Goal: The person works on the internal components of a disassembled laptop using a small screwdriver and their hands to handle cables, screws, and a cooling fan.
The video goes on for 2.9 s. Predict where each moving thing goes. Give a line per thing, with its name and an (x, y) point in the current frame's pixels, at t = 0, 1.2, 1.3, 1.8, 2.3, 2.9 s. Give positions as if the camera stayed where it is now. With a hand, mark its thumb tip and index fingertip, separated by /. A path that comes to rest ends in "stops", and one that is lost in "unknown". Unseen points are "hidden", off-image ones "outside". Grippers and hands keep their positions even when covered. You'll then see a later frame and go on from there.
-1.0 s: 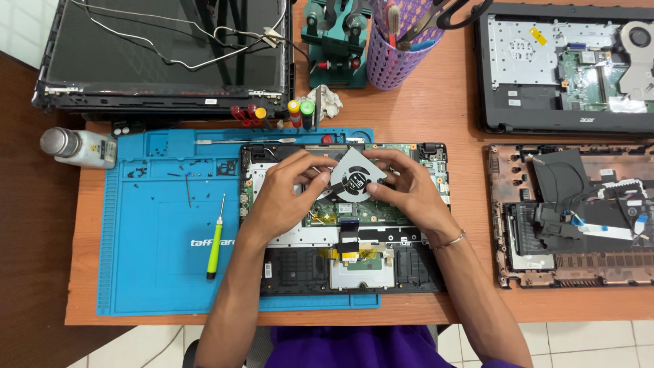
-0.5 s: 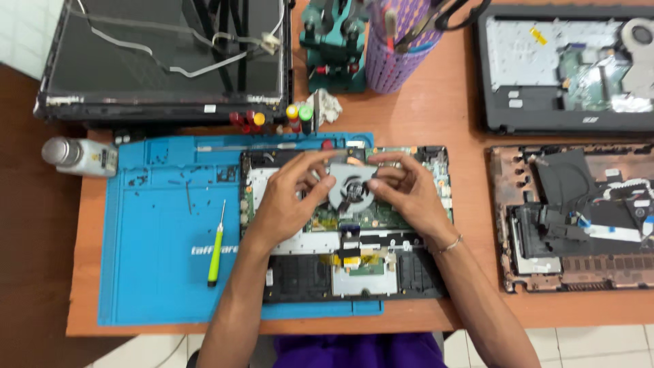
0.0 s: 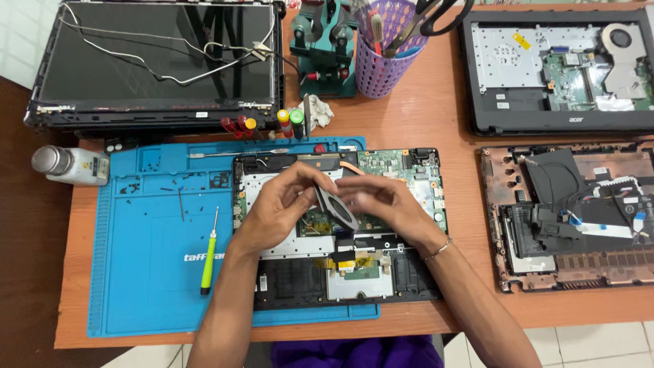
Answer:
silver laptop cooling fan: (336, 209) (328, 192) stops
left hand: (319, 193)/(326, 189) (316, 176)/(314, 167) stops
right hand: (355, 200)/(341, 185) (351, 204)/(350, 170) (352, 205)/(350, 171) (352, 245)/(343, 231) (333, 242)/(346, 237) (358, 202)/(361, 188)

